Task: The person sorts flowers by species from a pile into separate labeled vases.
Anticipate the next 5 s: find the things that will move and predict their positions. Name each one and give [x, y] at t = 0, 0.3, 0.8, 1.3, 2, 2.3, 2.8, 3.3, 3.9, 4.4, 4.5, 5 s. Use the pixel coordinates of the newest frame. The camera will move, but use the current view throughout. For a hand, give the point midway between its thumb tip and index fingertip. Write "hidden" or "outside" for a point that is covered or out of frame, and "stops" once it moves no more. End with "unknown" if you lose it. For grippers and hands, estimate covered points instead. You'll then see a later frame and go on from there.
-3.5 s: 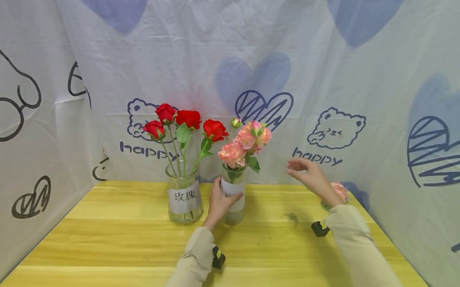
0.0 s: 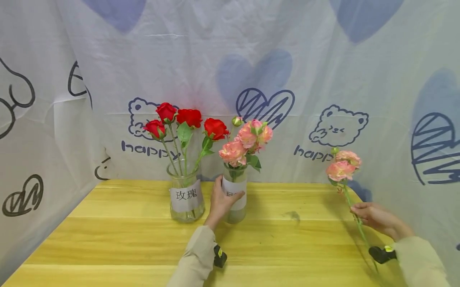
pink flower stem with bud: hidden [352, 163] [368, 156] [374, 159] [378, 161] [379, 161] [370, 148] [360, 142] [336, 111] [302, 90] [296, 89] [273, 108]

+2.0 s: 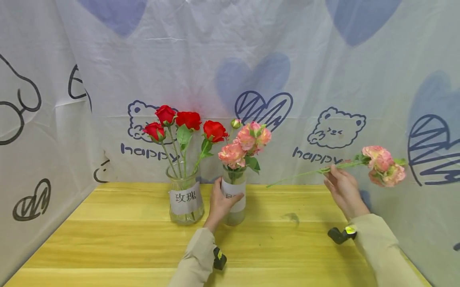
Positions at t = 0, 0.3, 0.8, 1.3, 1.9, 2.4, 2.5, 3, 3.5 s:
pink flower stem with bud: [375, 162] [376, 162] [367, 149] [358, 143] [334, 113] [300, 92] [294, 91] [272, 111] [277, 122]
right hand: [324, 164] [322, 159] [313, 147] [304, 143] [286, 132] [265, 122] [261, 123] [249, 143] [255, 159]

